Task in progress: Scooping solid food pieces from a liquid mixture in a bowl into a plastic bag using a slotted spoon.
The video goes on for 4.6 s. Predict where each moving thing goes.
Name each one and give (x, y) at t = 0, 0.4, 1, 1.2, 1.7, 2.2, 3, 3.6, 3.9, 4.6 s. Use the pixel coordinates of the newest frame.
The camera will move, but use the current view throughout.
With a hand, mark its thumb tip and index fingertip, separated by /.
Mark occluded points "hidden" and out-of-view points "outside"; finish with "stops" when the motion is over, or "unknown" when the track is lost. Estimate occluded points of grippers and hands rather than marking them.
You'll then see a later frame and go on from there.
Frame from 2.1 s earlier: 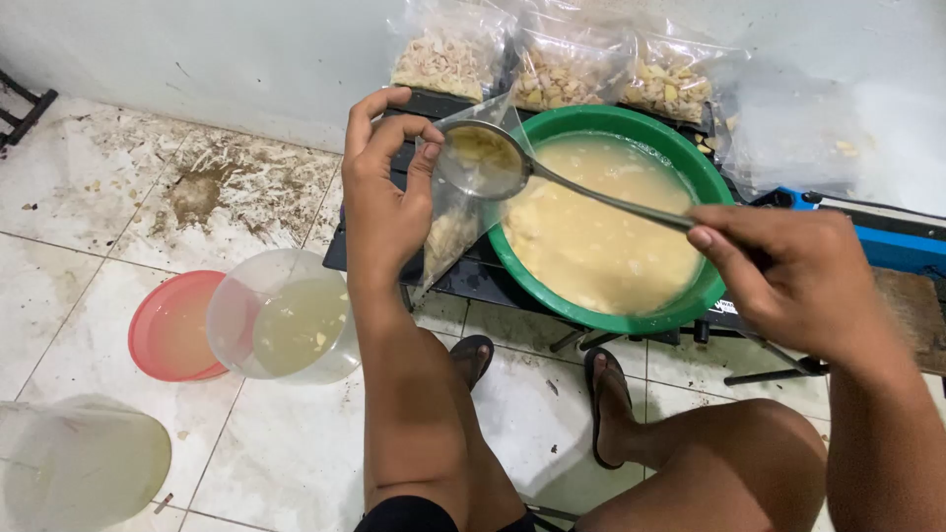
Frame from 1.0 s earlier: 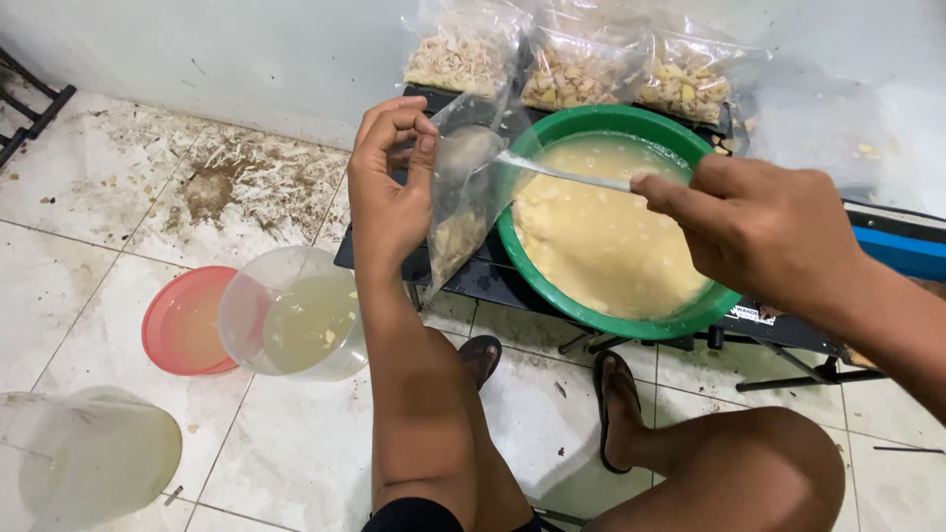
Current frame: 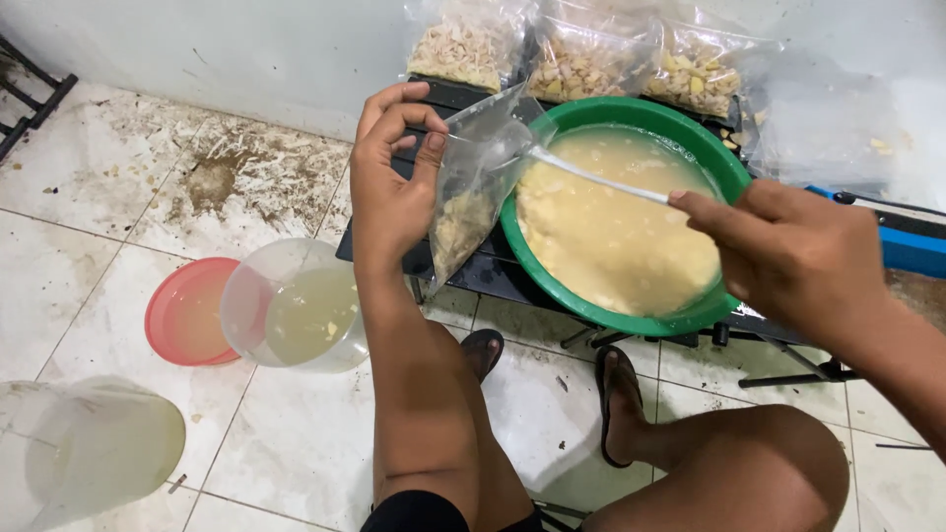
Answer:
metal strainer ladle: (559, 164) (661, 127) (739, 212) (740, 244) (745, 268) (746, 276) (698, 283) (675, 269) (675, 273) (651, 277)
open clear plastic bag with food pieces: (471, 189) (466, 183) (496, 182) stops
left hand: (447, 137)/(446, 139) (441, 134)/(440, 136) (468, 138)/(467, 136) stops
right hand: (722, 218)/(681, 197) (825, 208)/(813, 193) (837, 296)/(832, 284) (857, 338)/(858, 324) (878, 370)/(885, 360) (863, 362)/(870, 360) (837, 354)/(834, 351) (801, 332)/(788, 328) (810, 339)/(799, 332) (787, 337)/(775, 328)

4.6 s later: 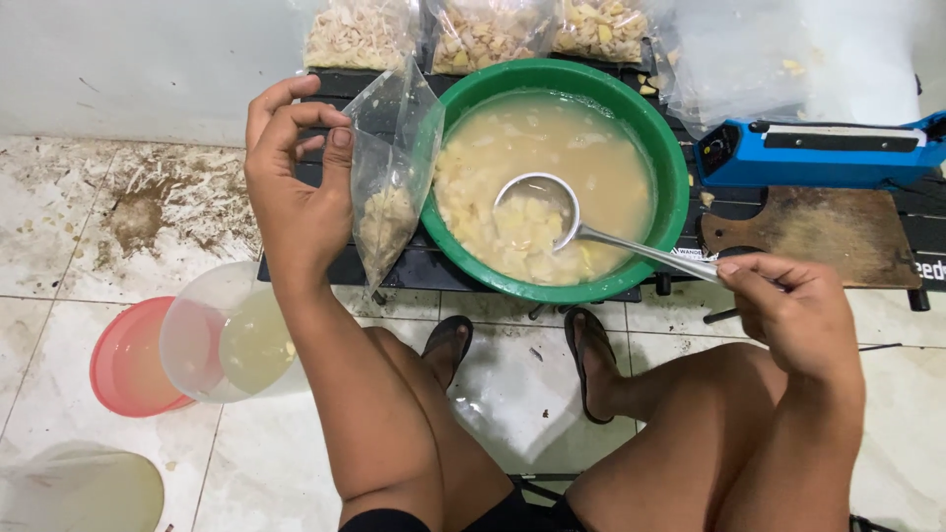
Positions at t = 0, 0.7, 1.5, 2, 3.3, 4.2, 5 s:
right hand: (731, 272)/(719, 265) (737, 277)/(720, 275) (758, 274)/(744, 272) (739, 267)/(722, 238) (689, 266)/(701, 242) (690, 269)/(705, 250) (676, 268)/(689, 253)

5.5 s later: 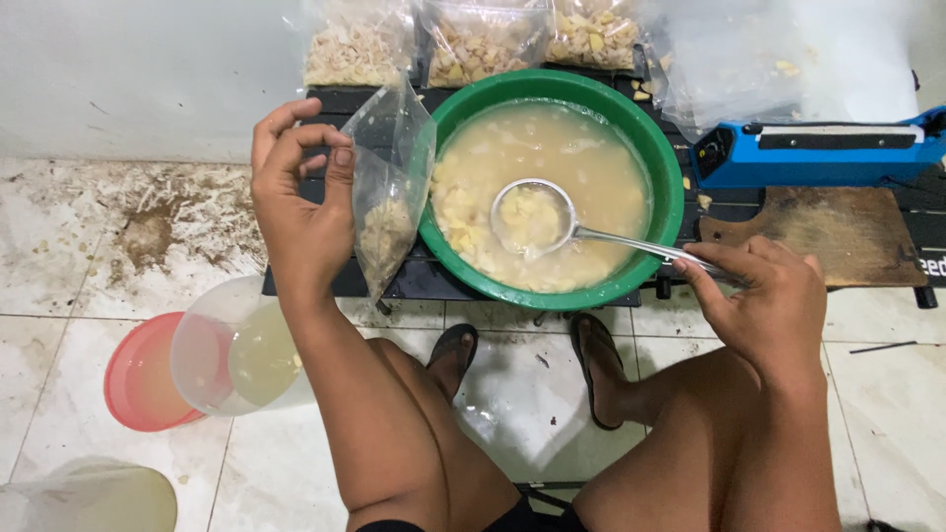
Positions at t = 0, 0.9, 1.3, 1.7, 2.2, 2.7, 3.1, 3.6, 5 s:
metal strainer ladle: (590, 233) (598, 217) (597, 219) (594, 218) (591, 216) (588, 206) (591, 189) (587, 167) (564, 163)
right hand: (683, 264)/(694, 248) (693, 251)/(703, 237) (682, 251)/(697, 237) (683, 249)/(697, 236) (680, 247)/(692, 235) (674, 236)/(690, 221) (673, 219)/(692, 207) (663, 197)/(683, 185) (641, 193)/(648, 181)

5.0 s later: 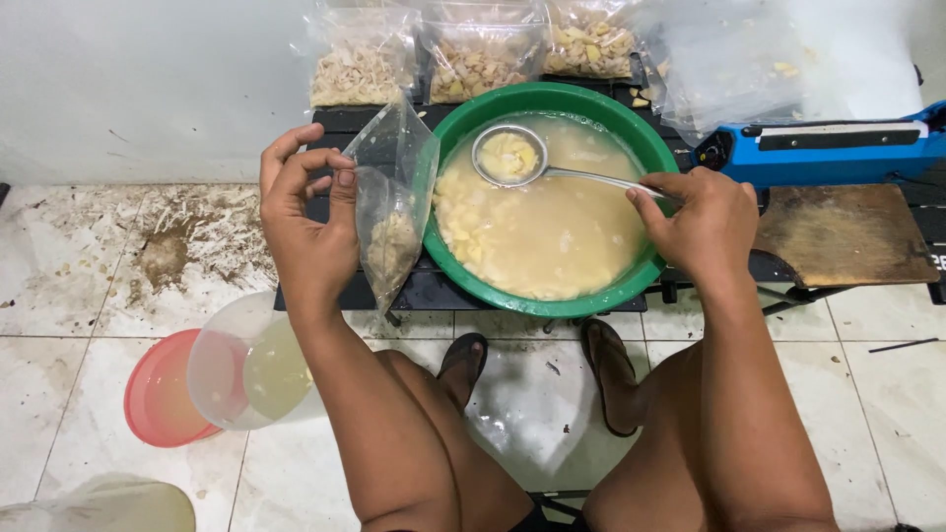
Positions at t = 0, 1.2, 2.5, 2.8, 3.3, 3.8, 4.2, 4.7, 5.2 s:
metal strainer ladle: (560, 171) (608, 154) (630, 152) (621, 164) (613, 150) (608, 166) (607, 171) (619, 161) (626, 153)
left hand: (344, 158)/(352, 165) (353, 165)/(341, 154) (608, 461)/(594, 442) (633, 417)/(632, 404) (388, 248)/(367, 244) (384, 274)/(379, 267) (393, 267)/(389, 264) (408, 271)/(396, 268) (363, 268)/(360, 259)
right hand: (637, 198)/(644, 186) (701, 193)/(712, 188) (723, 218)/(739, 211) (711, 219)/(724, 216) (701, 213)/(716, 204) (700, 219)/(710, 214) (694, 219)/(708, 214) (709, 217)/(723, 209) (719, 218)/(727, 216)

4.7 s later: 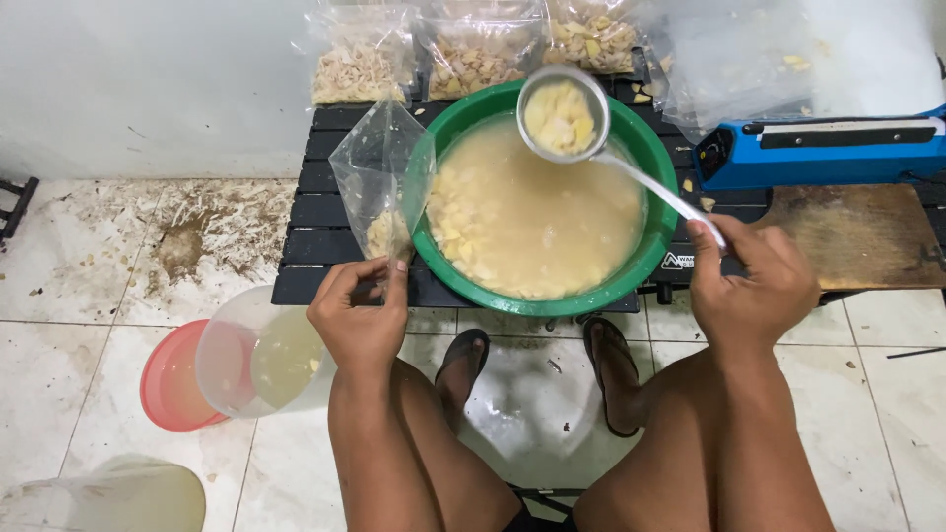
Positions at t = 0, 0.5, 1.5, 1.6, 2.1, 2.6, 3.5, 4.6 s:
metal strainer ladle: (613, 160) (621, 152) (627, 152) (623, 157) (608, 179) (622, 154) (605, 162) (611, 159)
left hand: (398, 268)/(386, 265) (354, 265)/(351, 256) (393, 261)/(388, 256) stops
right hand: (704, 218)/(718, 209) (715, 219)/(723, 216) (720, 219)/(732, 217) (718, 225)/(725, 221) (694, 230)/(710, 223) (711, 225)/(722, 220) (696, 225)/(710, 219) (708, 229)/(716, 230)

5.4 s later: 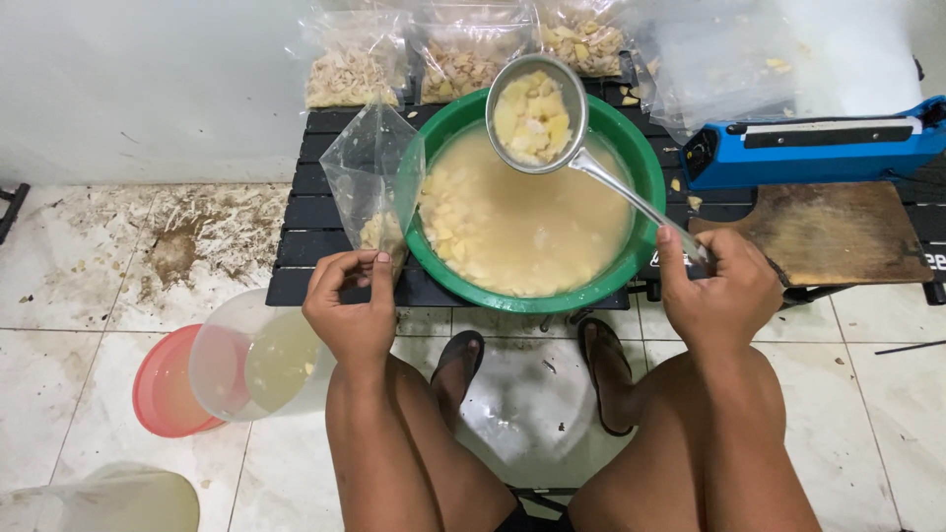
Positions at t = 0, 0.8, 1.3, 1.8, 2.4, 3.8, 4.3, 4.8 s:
metal strainer ladle: (588, 166) (578, 186) (584, 178) (608, 153) (597, 164) (611, 151) (600, 175) (613, 150)
right hand: (670, 230)/(695, 259) (679, 233)/(674, 256) (681, 224)/(681, 253) (705, 219)/(692, 253) (696, 220)/(695, 244) (707, 224)/(695, 260) (698, 223)/(699, 251) (708, 219)/(694, 254)

